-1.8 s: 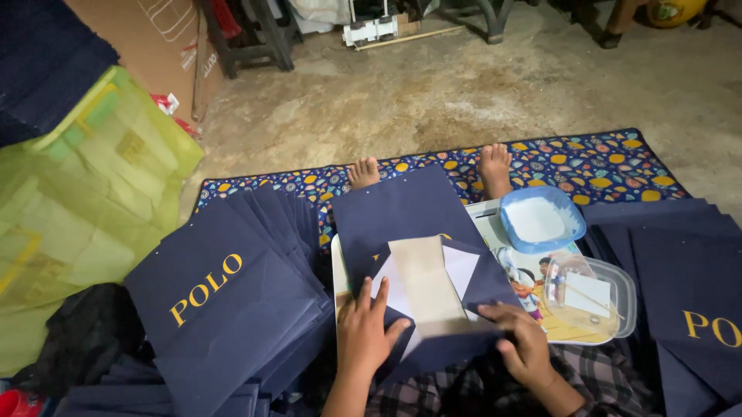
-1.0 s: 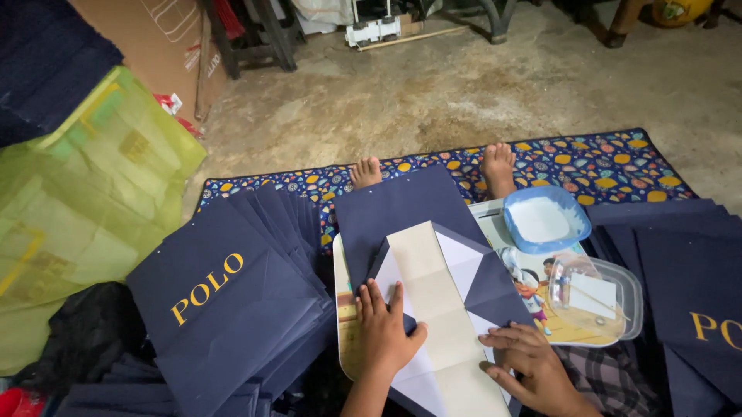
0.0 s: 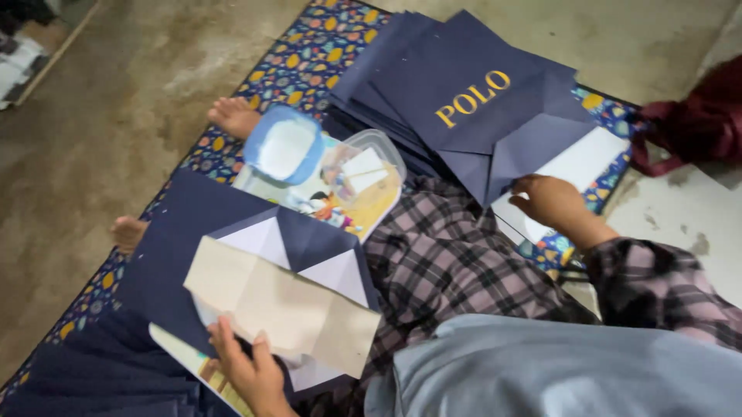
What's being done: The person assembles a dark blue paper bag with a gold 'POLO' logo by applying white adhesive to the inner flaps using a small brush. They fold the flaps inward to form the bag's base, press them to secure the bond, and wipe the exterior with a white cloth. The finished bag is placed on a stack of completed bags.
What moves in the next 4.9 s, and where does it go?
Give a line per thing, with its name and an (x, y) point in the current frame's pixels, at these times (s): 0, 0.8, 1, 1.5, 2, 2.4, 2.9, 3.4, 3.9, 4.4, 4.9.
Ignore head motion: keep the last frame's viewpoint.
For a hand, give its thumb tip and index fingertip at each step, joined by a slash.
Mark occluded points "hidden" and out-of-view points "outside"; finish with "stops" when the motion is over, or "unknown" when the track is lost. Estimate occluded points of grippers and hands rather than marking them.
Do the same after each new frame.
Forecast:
navy paper bag with open base flaps: (253, 284) (249, 277) (251, 276) (251, 294) (234, 314) (207, 330) (192, 334) (189, 333) (184, 336) stops
rectangular cardboard insert: (565, 182) (555, 182) (556, 179) (533, 218) (393, 195) (344, 252) (332, 272) (317, 285) (327, 280) stops
left hand: (261, 339)/(221, 321) (253, 341)/(227, 319) (255, 340)/(230, 320) (249, 356)/(228, 342) (224, 385)/(209, 367) (203, 407)/(195, 381) (194, 415)/(188, 383) (192, 412)/(186, 380) (189, 410)/(184, 376) stops
right hand: (511, 200)/(514, 195) (501, 225)/(501, 202) (506, 221)/(501, 207) (542, 222)/(545, 218) (379, 207)/(360, 195) (332, 245)/(302, 227) (311, 263)/(293, 234) (307, 361)/(259, 354) (304, 349)/(264, 339) (301, 352)/(263, 345) (302, 346)/(266, 336)

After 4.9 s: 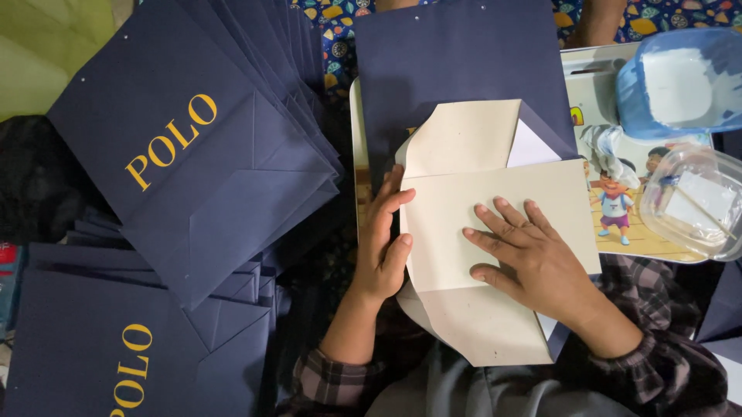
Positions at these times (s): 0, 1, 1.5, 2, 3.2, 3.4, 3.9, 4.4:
navy paper bag with open base flaps: (468, 168) (470, 171) (469, 175) (470, 174) (475, 177) (482, 179) (478, 177) (474, 175)
left hand: (407, 236)/(413, 191) (434, 230)/(439, 193) (430, 231)/(438, 196) (428, 230)/(437, 195) (427, 227)/(439, 192) (425, 228)/(439, 186) (411, 230)/(423, 190) (420, 229)/(428, 191)

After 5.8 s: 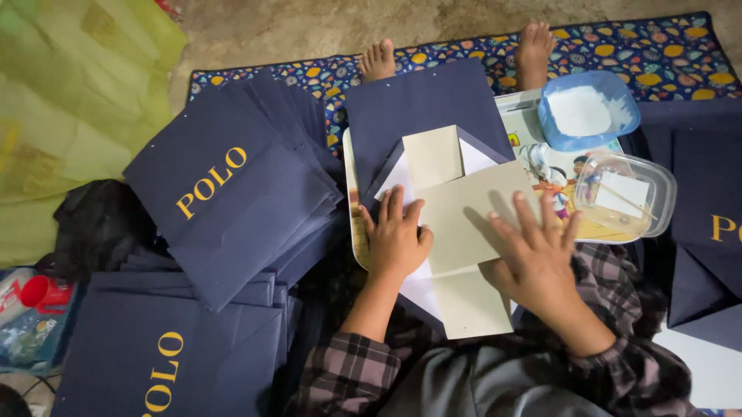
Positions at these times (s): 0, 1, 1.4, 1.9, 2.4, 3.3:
navy paper bag with open base flaps: (432, 191) (443, 182) (446, 185) (444, 180) (438, 185) (437, 186)
left hand: (422, 230)/(421, 203) (422, 229)/(436, 206) stops
right hand: (506, 263)/(492, 216) (575, 244)/(564, 205) (570, 250)/(577, 185) (575, 244)/(580, 184) (499, 261)/(492, 244) (507, 210)/(506, 186)

